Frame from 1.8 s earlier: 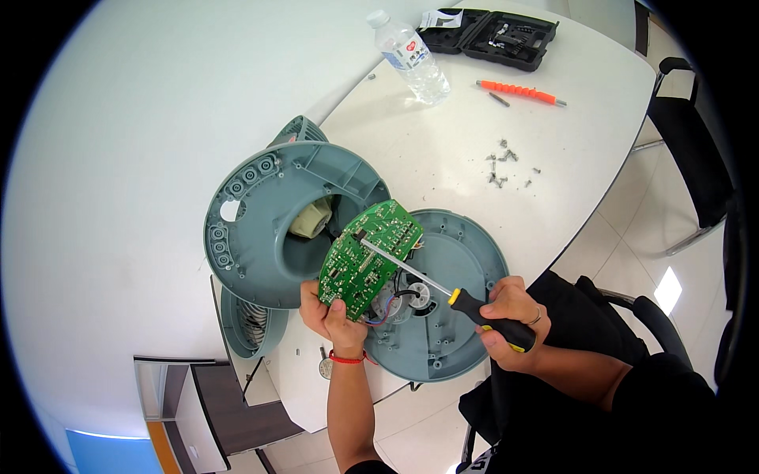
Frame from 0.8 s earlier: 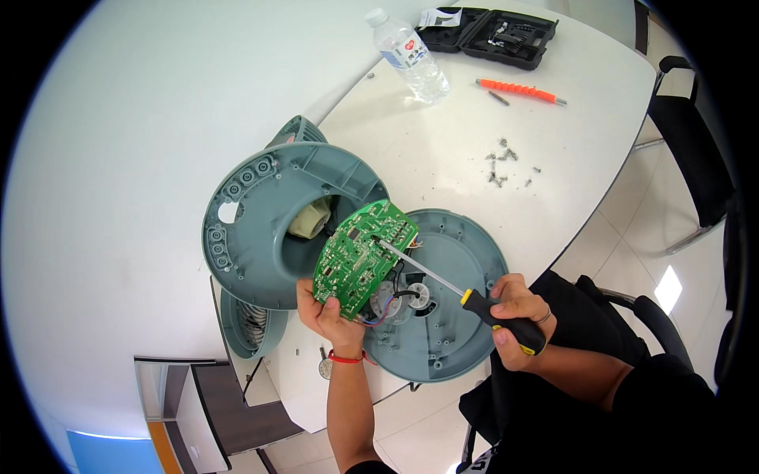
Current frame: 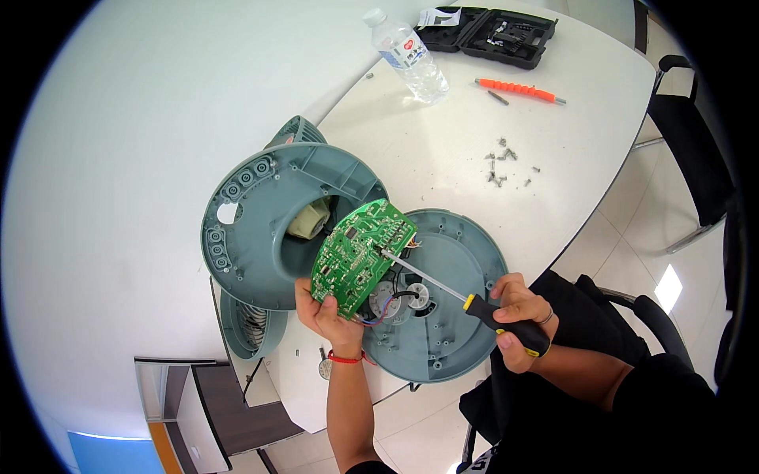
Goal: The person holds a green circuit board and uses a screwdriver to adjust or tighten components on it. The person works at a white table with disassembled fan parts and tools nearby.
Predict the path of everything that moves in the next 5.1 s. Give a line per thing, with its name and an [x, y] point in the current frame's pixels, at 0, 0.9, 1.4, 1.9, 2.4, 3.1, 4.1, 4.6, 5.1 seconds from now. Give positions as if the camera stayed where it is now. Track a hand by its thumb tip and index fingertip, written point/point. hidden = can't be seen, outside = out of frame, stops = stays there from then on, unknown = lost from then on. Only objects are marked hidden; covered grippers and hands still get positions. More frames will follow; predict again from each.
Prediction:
black and yellow screwdriver: [470, 302] [460, 317] [447, 315] [451, 308] [446, 307] stops
right hand: [497, 336]/[501, 317] [491, 346]/[492, 329] [475, 347]/[475, 329] [475, 344]/[476, 325] [468, 344]/[471, 325] [468, 345]/[468, 329] [469, 345]/[470, 331] [470, 347]/[471, 328] [463, 347]/[467, 327]

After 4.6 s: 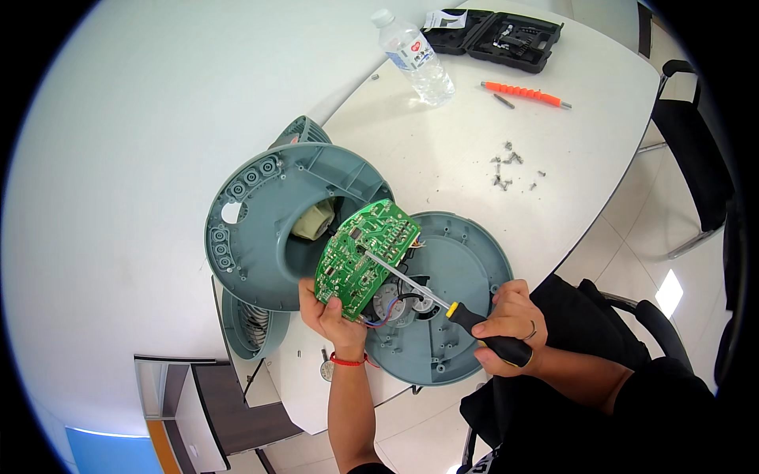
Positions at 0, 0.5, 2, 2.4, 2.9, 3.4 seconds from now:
black and yellow screwdriver: [453, 310] [448, 307] [468, 311] [465, 312] [486, 287] [492, 292]
right hand: [473, 350]/[475, 331] [467, 350]/[471, 330] [495, 346]/[498, 326] [492, 349]/[490, 330] [506, 332]/[508, 312] [519, 330]/[520, 308]

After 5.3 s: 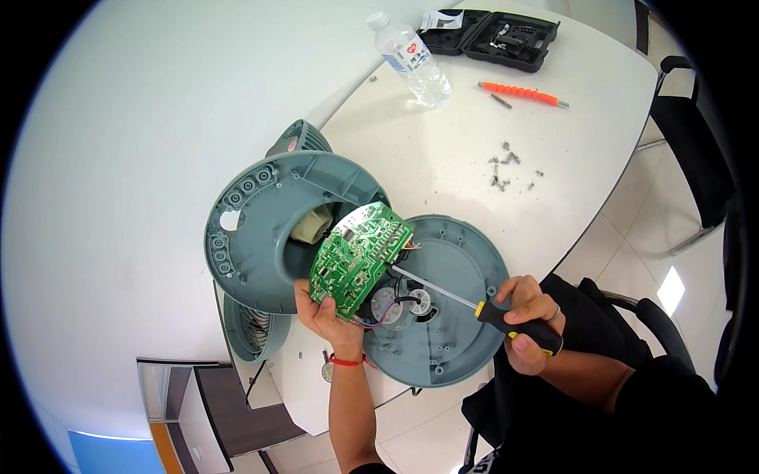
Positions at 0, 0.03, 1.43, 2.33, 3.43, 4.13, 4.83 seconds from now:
black and yellow screwdriver: [479, 309] [479, 309] [476, 320] [456, 341] [450, 332] [454, 325] [454, 326]
right hand: [515, 339]/[513, 320] [514, 340]/[513, 320] [532, 342]/[512, 325] [497, 356]/[488, 343] [487, 352]/[483, 334] [492, 348]/[486, 329] [493, 346]/[489, 328]

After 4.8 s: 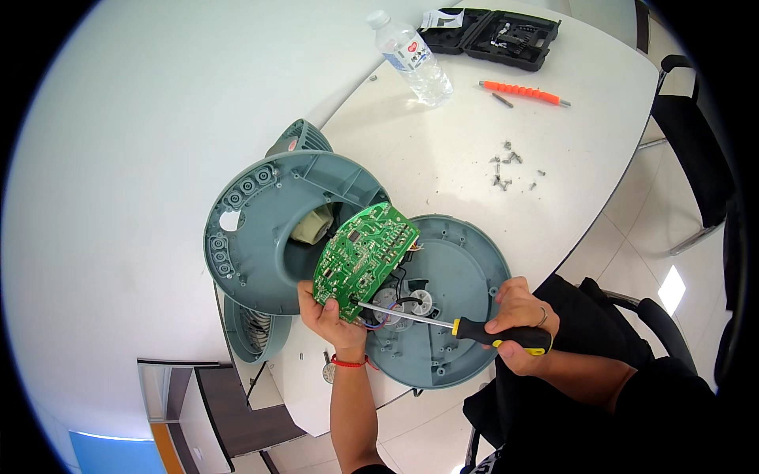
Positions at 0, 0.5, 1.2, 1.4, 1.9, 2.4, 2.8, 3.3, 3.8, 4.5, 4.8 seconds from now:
black and yellow screwdriver: [455, 327] [456, 327] [456, 324] [458, 320] [464, 322] [459, 321] [465, 317] stops
right hand: [494, 348]/[490, 329] [494, 350]/[491, 331] [496, 348]/[492, 329] [498, 345]/[494, 328] [506, 344]/[500, 325] [499, 346]/[495, 327] [504, 342]/[500, 323] [508, 338]/[503, 319] stops

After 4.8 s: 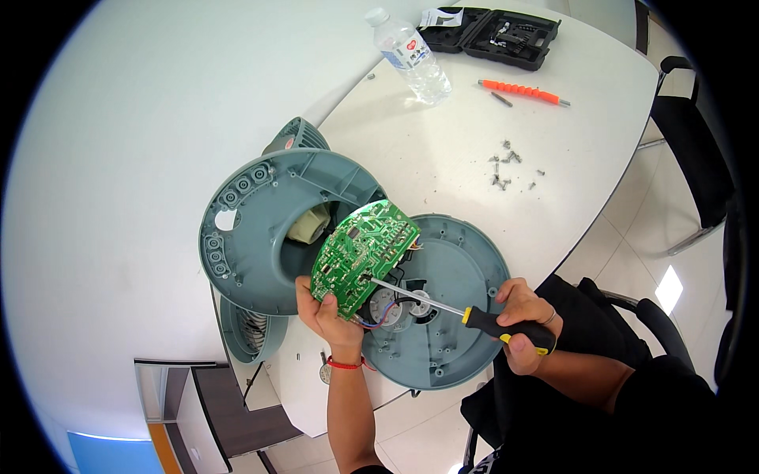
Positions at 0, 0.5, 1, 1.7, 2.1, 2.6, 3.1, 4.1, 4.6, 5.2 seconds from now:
black and yellow screwdriver: [466, 314] [466, 315] [466, 319] [473, 315] [477, 310] stops
right hand: [510, 342]/[506, 320] [509, 345]/[505, 319] [514, 343]/[507, 320] [527, 332]/[517, 317] [535, 323]/[523, 311] stops

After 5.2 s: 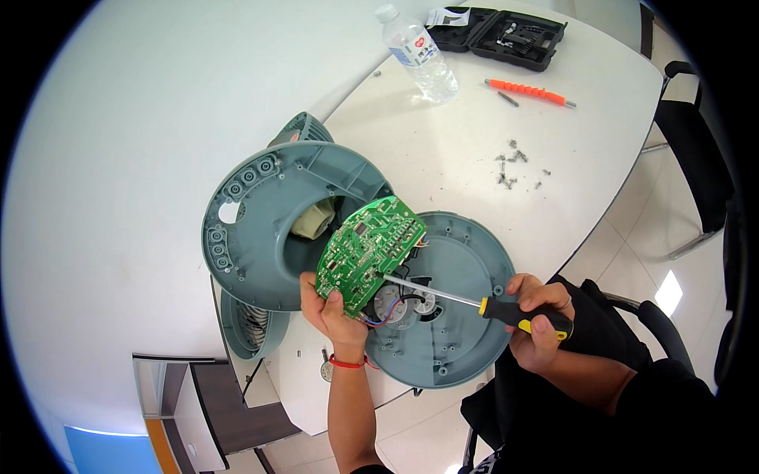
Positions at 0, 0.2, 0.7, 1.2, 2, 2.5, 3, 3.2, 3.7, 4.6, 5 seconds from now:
black and yellow screwdriver: [483, 306] [481, 306] [478, 310] [473, 315] [487, 284] [485, 286] [487, 286] [485, 287] [478, 287] [489, 284] [491, 286]
right hand: [539, 323]/[531, 306] [537, 323]/[527, 309] [532, 329]/[522, 314] [517, 345]/[514, 325] [541, 300]/[522, 285] [532, 306]/[519, 287] [536, 304]/[521, 286] [536, 304]/[520, 288] [524, 309]/[514, 291] [540, 302]/[525, 287] [543, 302]/[527, 288]

